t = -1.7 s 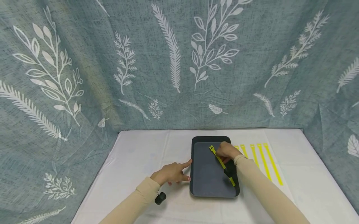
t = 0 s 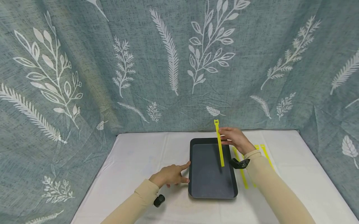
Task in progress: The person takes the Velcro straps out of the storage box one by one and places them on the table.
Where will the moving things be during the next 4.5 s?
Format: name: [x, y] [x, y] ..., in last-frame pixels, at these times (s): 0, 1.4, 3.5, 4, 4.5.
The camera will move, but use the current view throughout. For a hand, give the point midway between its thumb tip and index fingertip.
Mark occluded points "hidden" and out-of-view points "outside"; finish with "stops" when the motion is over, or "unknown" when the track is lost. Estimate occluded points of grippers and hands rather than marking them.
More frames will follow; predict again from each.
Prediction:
yellow Velcro strap: [219, 143] [255, 133] hidden [276, 162] [277, 163]
right hand: [210, 129] [242, 118] unknown

